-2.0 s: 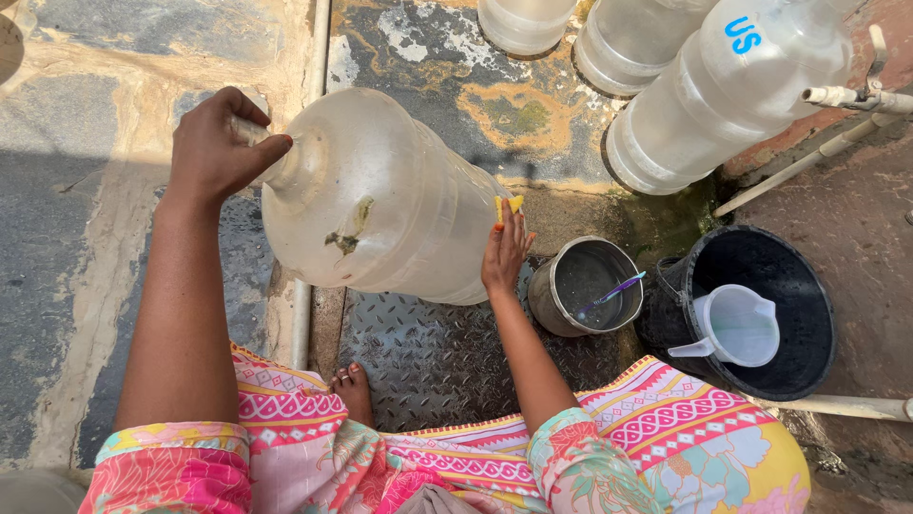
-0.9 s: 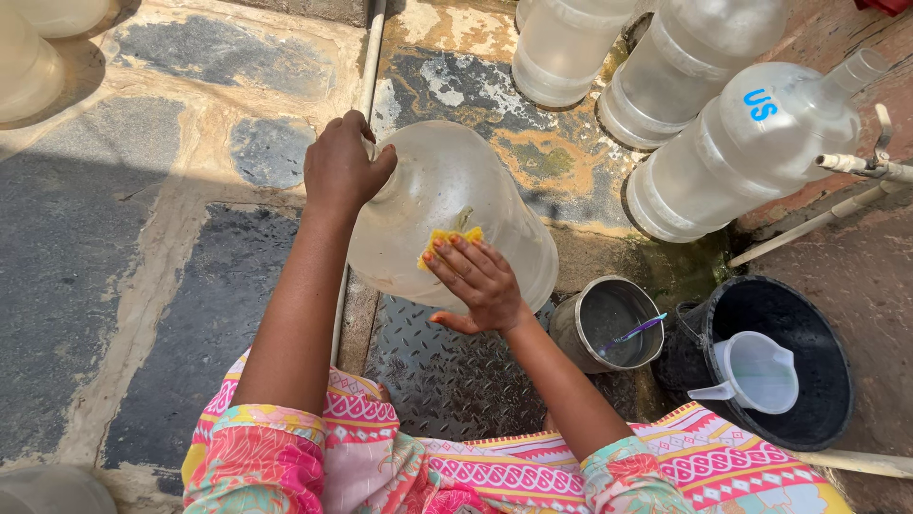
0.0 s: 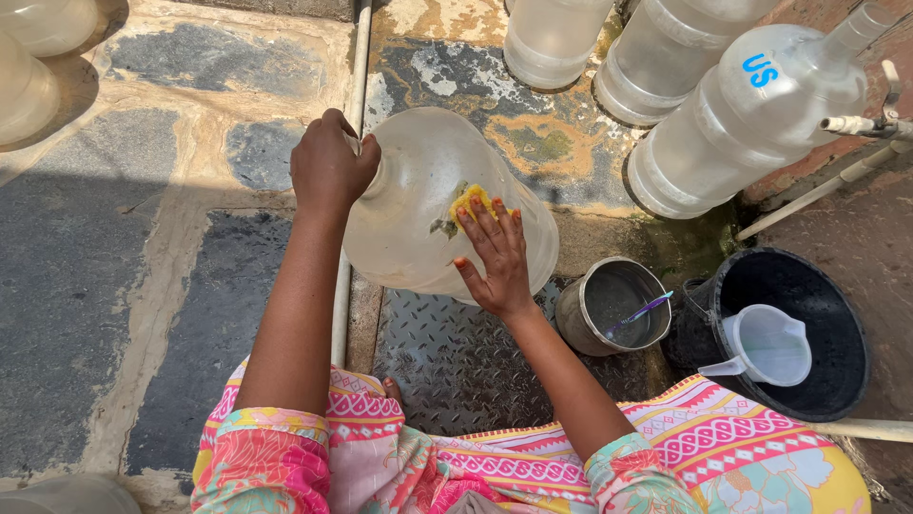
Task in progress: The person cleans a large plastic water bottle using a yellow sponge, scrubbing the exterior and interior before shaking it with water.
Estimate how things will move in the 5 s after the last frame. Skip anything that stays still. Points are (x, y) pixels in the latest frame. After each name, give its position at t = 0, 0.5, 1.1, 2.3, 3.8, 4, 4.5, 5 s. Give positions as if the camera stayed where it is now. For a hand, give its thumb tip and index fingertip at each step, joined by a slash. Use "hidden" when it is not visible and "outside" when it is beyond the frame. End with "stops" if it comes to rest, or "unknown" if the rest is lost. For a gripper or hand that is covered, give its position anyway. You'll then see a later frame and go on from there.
yellow sponge: (472, 207) (514, 211) (559, 241) (495, 190) (460, 215) (433, 248) (402, 258) (439, 161)
left hand: (371, 142)/(345, 137) (351, 144)/(325, 141) (334, 142)/(313, 138) (312, 154)/(284, 150) (374, 163)/(334, 145) (384, 165)/(347, 144) (387, 163)/(352, 147) (391, 153)/(361, 143)
right hand: (452, 260)/(459, 214) (504, 242)/(515, 205) (584, 246)/(555, 242) (487, 235)/(495, 190) (445, 287)/(447, 221) (403, 312)/(397, 256) (391, 326)/(375, 266) (394, 224)/(416, 163)

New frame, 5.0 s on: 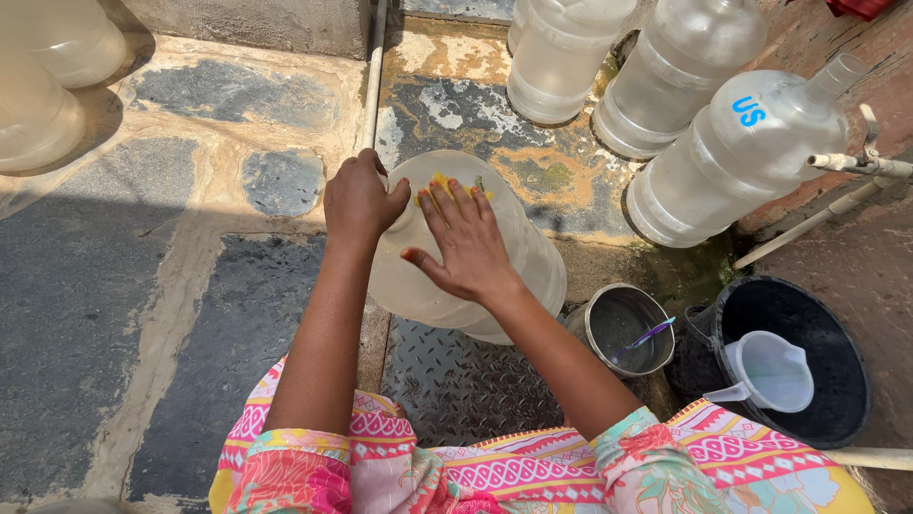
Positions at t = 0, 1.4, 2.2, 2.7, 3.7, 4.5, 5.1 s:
large clear plastic water bottle: (462, 247) (455, 234) (453, 227) (442, 238) (455, 242) (459, 238) (464, 239)
yellow sponge: (451, 193) (567, 265) (566, 267) (566, 269) (523, 240) (496, 200) (485, 171)
left hand: (405, 185)/(377, 175) (372, 182)/(348, 174) (363, 179)/(336, 171) (337, 182)/(318, 180) (377, 181)/(340, 174) (378, 179)/(360, 175) (411, 184)/(388, 169)
right hand: (407, 251)/(429, 194) (571, 270)/(572, 258) (585, 288)/(541, 283) (579, 277)/(562, 264) (514, 259)/(519, 228) (495, 239)/(493, 194) (477, 187)/(477, 157)

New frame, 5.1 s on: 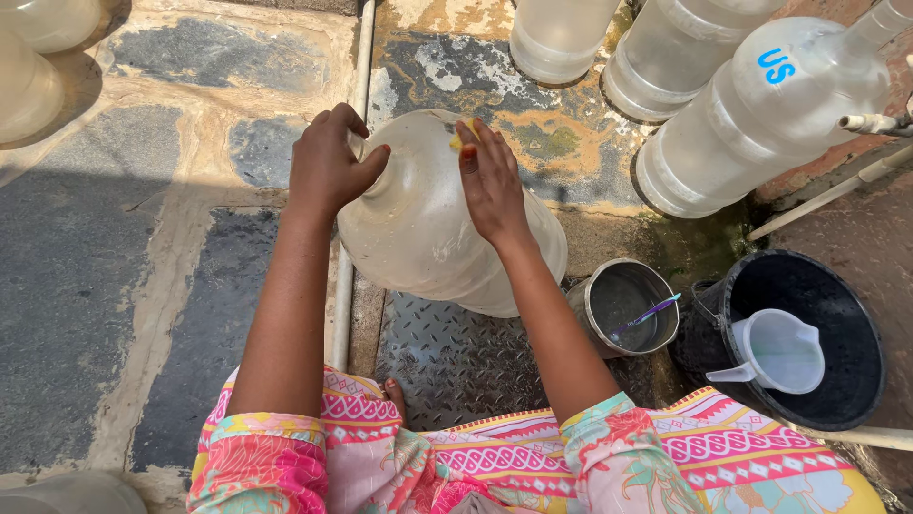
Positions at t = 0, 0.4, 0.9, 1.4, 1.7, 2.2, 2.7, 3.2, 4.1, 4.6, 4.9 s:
yellow sponge: (464, 138) (398, 261) (436, 264) (543, 217) (525, 200) (566, 238) (566, 239) (504, 197) (555, 227) (468, 198) (462, 128)
left hand: (384, 154)/(358, 137) (405, 152)/(377, 139) (368, 139)/(339, 133) (363, 146)/(339, 141) (362, 148)/(339, 143) (339, 148)/(321, 141) (319, 148)/(299, 150) (305, 154)/(287, 152) (310, 159)/(293, 154) (349, 155)/(318, 145) (359, 147)/(328, 140)
right hand: (453, 157)/(456, 122) (382, 343)/(371, 264) (389, 326)/(403, 265) (533, 237)/(548, 209) (512, 237)/(520, 195) (572, 241)/(573, 232) (587, 237)/(570, 232) (492, 233)/(506, 191) (536, 233)/(551, 214) (449, 253)/(466, 189) (493, 128)/(470, 114)

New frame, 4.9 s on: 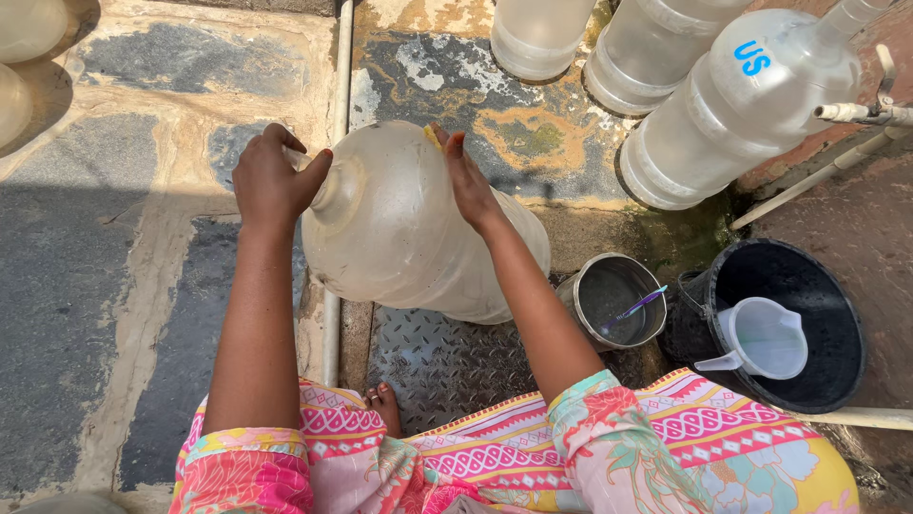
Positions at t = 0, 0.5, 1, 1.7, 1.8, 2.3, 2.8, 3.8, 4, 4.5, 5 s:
large clear plastic water bottle: (417, 223) (416, 223) (411, 221) (416, 210) (415, 206) (415, 206) (413, 198) (417, 192) (415, 193) (417, 197) (422, 207)
yellow sponge: (432, 138) (410, 176) (426, 276) (456, 229) (457, 228) (479, 218) (498, 209) (499, 195) (467, 200) (430, 221) (465, 151)
left hand: (328, 159)/(295, 153) (327, 160)/(297, 153) (319, 163)/(287, 156) (306, 160)/(275, 155) (303, 163)/(276, 156) (297, 147)/(268, 145) (291, 148)/(258, 141) (294, 150)/(256, 153) (289, 153)/(250, 158) (307, 153)/(264, 151) (330, 157)/(301, 151)
right hand: (462, 139)/(441, 123) (395, 221)/(413, 164) (382, 329)/(417, 273) (434, 295)/(448, 227) (427, 292)/(447, 225) (567, 272)/(513, 273) (494, 247)/(498, 206) (500, 234)/(490, 191) (466, 252)/(471, 197) (437, 289)/(429, 216) (503, 150)/(468, 140)

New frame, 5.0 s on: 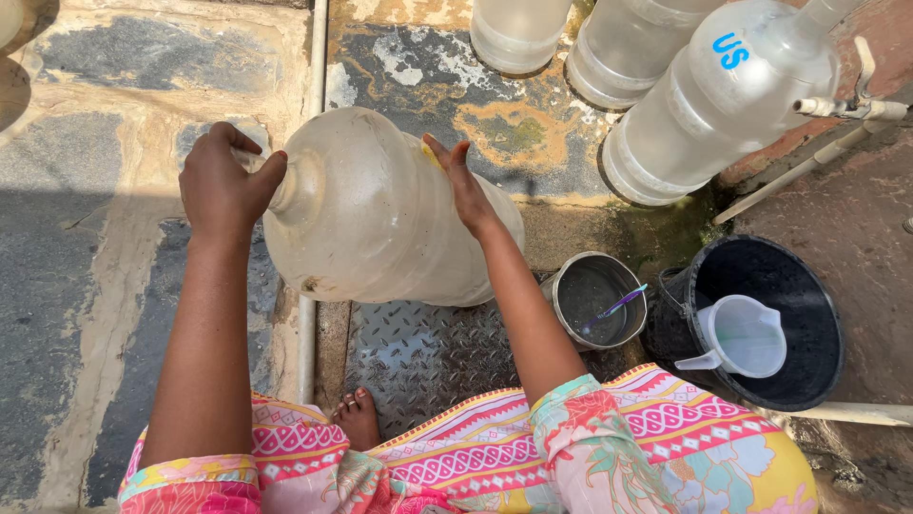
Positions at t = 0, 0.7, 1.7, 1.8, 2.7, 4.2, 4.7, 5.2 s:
large clear plastic water bottle: (385, 211) (381, 204) (389, 188) (385, 190) (375, 199) stops
yellow sponge: (429, 151) (414, 160) (436, 222) (423, 235) (522, 227) (426, 149) (409, 154) (386, 261)
left hand: (282, 161)/(250, 156) (279, 157)/(241, 150) (261, 155)/(231, 153) (252, 153)/(222, 152) (241, 154)/(193, 150) (251, 162)/(225, 153) (272, 156)/(248, 149) (263, 155)/(240, 147)
right hand: (466, 150)/(435, 139) (413, 186)/(415, 139) (420, 286)/(438, 223) (398, 294)/(420, 229) (521, 236)/(523, 218) (455, 168)/(423, 139) (395, 204)/(407, 145) (338, 325)/(387, 261)

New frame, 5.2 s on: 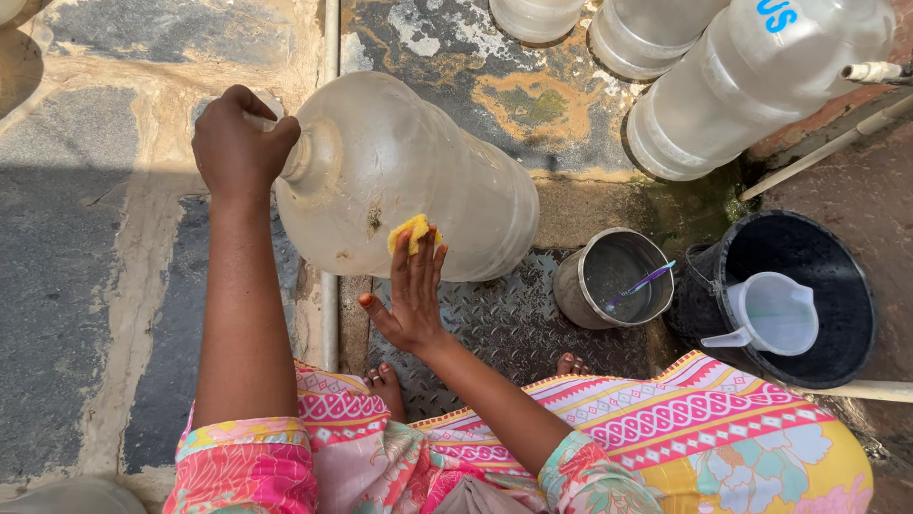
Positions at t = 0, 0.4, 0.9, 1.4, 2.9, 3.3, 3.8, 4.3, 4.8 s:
large clear plastic water bottle: (402, 180) (398, 179) (397, 181) (392, 193) (399, 202) (425, 216) (423, 216) stops
yellow sponge: (412, 237) (504, 215) (510, 219) (456, 174) hidden (500, 200) (532, 227) (522, 213) (524, 294)
left hand: (287, 128)/(263, 120) (279, 135)/(257, 130) (289, 133)/(263, 129) (290, 140)/(264, 135) (280, 137)/(258, 133) (330, 152)/(288, 121) (329, 144)/(287, 126) (324, 139)/(282, 122) (314, 131)/(289, 120)
right hand: (366, 300)/(413, 237) (468, 238)/(507, 204) (476, 236)/(513, 211) (444, 229)/(459, 172) (558, 247)/(511, 245) (531, 217)/(505, 183) (511, 228)/(525, 199) (500, 230)/(520, 193) (545, 255)/(540, 255)

